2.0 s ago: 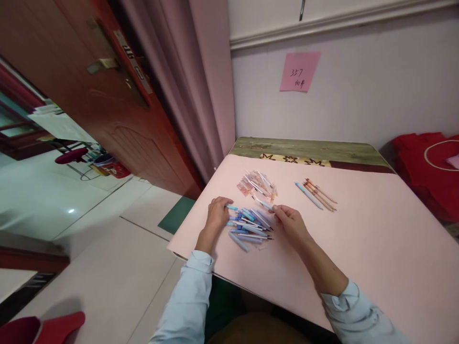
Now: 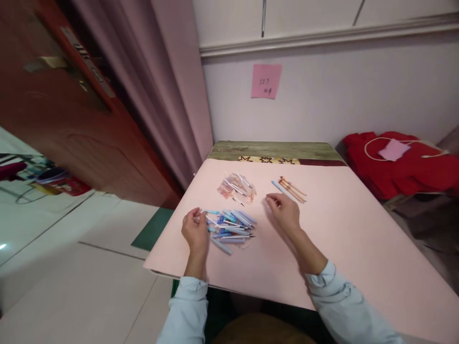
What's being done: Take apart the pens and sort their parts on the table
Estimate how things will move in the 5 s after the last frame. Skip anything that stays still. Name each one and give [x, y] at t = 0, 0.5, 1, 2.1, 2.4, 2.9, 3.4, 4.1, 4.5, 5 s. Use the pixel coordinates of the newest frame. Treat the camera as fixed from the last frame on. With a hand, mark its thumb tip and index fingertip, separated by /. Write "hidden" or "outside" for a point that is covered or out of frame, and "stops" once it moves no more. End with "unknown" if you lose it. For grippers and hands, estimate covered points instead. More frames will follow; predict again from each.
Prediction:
light blue pen: [280, 188] [279, 189] [234, 212] [239, 214] [237, 212] [237, 214] [250, 221] [252, 218] [260, 215] [255, 210]
left hand: [204, 212]/[201, 209] [201, 213]/[200, 211] [227, 209]/[227, 204] [240, 208]/[242, 213] [237, 208]/[240, 212] [238, 209]/[225, 202] [225, 209]/[212, 200] [218, 216]/[216, 209] [217, 213]/[216, 209] [220, 210]/[219, 202]
right hand: [270, 199]/[269, 198] [288, 197]/[289, 197] [251, 212]/[247, 214] [250, 216]/[249, 232] [250, 217]/[251, 229] [249, 218]/[249, 231] [248, 223]/[251, 225] [259, 219]/[256, 216] [266, 216]/[263, 215] [262, 213]/[257, 210]

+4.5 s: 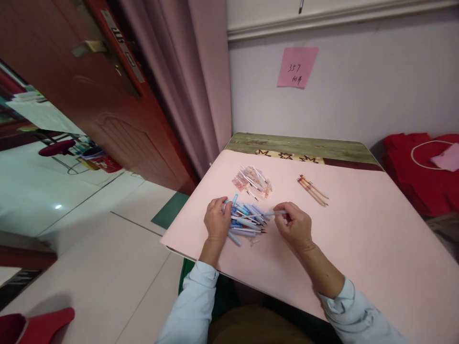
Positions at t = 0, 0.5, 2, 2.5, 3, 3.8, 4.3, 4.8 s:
beige pen with brown top: [311, 193] [311, 193] [257, 199] [254, 205] [252, 201] [251, 201] [251, 201] [262, 207]
left hand: [229, 203]/[228, 200] [232, 201]/[232, 193] [236, 199]/[235, 194] [250, 200]/[252, 196] [249, 198]/[247, 197] [247, 198]/[244, 198] [248, 198]/[244, 197] [243, 196]/[233, 190]
right hand: [279, 213]/[277, 212] [275, 210]/[270, 206] [267, 199]/[265, 205] [255, 206]/[254, 220] [251, 211]/[248, 211] [257, 207]/[255, 219] [258, 205]/[256, 220] [258, 211]/[264, 212]

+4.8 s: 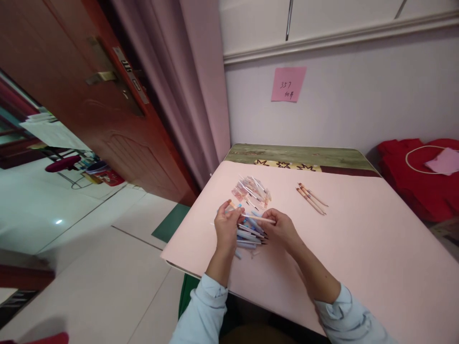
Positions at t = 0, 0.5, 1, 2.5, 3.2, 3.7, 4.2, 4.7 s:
beige pen with brown top: [260, 219] [262, 220] [275, 209] [256, 210] hidden hidden hidden hidden
beige pen with brown top: [310, 202] [310, 202] [310, 202] [310, 202] [308, 198] [281, 194] [249, 216] [254, 218]
left hand: [242, 207]/[233, 201] [236, 213]/[238, 208] [233, 213]/[233, 210] [217, 216]/[219, 209] [216, 214]/[217, 209] [229, 213]/[227, 207] [250, 213]/[251, 211] [254, 212]/[255, 214]
right hand: [258, 222]/[264, 222] [268, 219]/[265, 219] [276, 208]/[276, 207] [262, 215]/[261, 212] [318, 205]/[321, 205] [289, 208]/[291, 211] [256, 219]/[254, 235] [259, 218]/[256, 233]

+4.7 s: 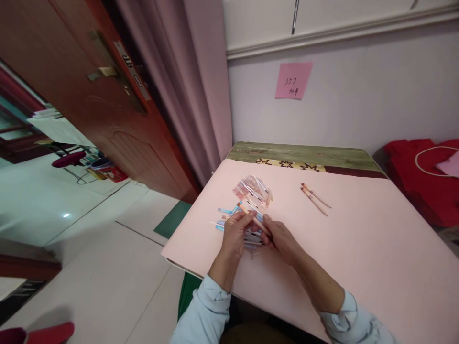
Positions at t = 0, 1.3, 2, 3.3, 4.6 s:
beige pen with brown top: [255, 219] [250, 217] [266, 219] [256, 218] hidden
left hand: [255, 213]/[256, 214] [249, 210]/[232, 197] [234, 212]/[223, 200] [246, 216]/[244, 217] [228, 213]/[227, 208]
right hand: [260, 219]/[256, 234] [260, 218]/[257, 232] [268, 221]/[270, 223] [261, 222]/[261, 221] [313, 204]/[314, 204]

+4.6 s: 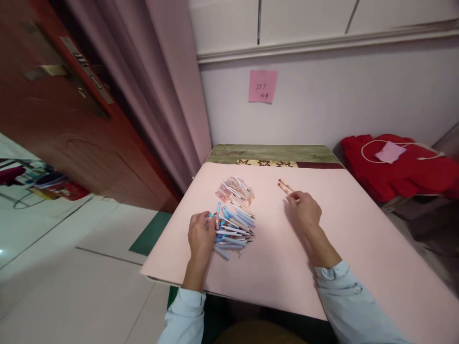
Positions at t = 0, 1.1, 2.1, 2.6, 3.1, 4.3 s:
beige pen with brown top: [286, 191] [241, 224] [243, 227] [237, 222] stops
left hand: [212, 218]/[210, 213] [239, 215]/[240, 215] [243, 220]/[251, 218] [246, 218]/[249, 221] [238, 217]/[224, 204] [239, 216]/[218, 204]
right hand: [290, 198]/[290, 198] [248, 225]/[242, 241] [249, 228]/[248, 244] [244, 231]/[246, 242] [249, 222]/[243, 238] [245, 230]/[249, 235]

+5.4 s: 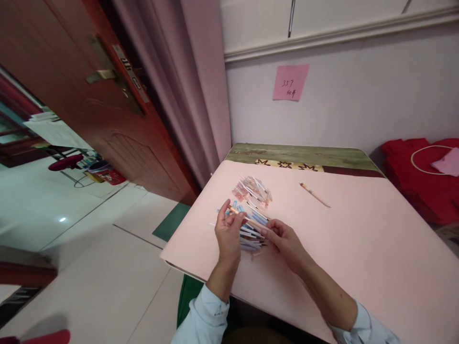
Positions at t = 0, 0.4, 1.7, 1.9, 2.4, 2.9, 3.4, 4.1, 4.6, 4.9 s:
beige pen with brown top: [255, 225] [268, 223] [255, 225] [249, 223] hidden hidden hidden hidden hidden hidden
beige pen with brown top: [315, 195] [315, 195] [315, 195] [315, 195] [312, 192] [242, 214] [253, 215] [250, 217] [253, 221] [251, 221]
left hand: [243, 212]/[228, 201] [237, 213]/[225, 200] [224, 218]/[226, 210] [223, 220]/[226, 212] [220, 218]/[218, 209] [238, 211]/[241, 206] [253, 213]/[255, 211] [251, 213]/[243, 204] [251, 213]/[234, 197] [249, 213]/[231, 198]
right hand: [262, 228]/[268, 234] [268, 223]/[273, 227] [262, 228]/[262, 227] [255, 228]/[255, 225] [322, 198]/[326, 197] [256, 219]/[253, 229] [261, 223]/[261, 240] [258, 222]/[256, 237] [260, 220]/[256, 236] [256, 228]/[259, 231]

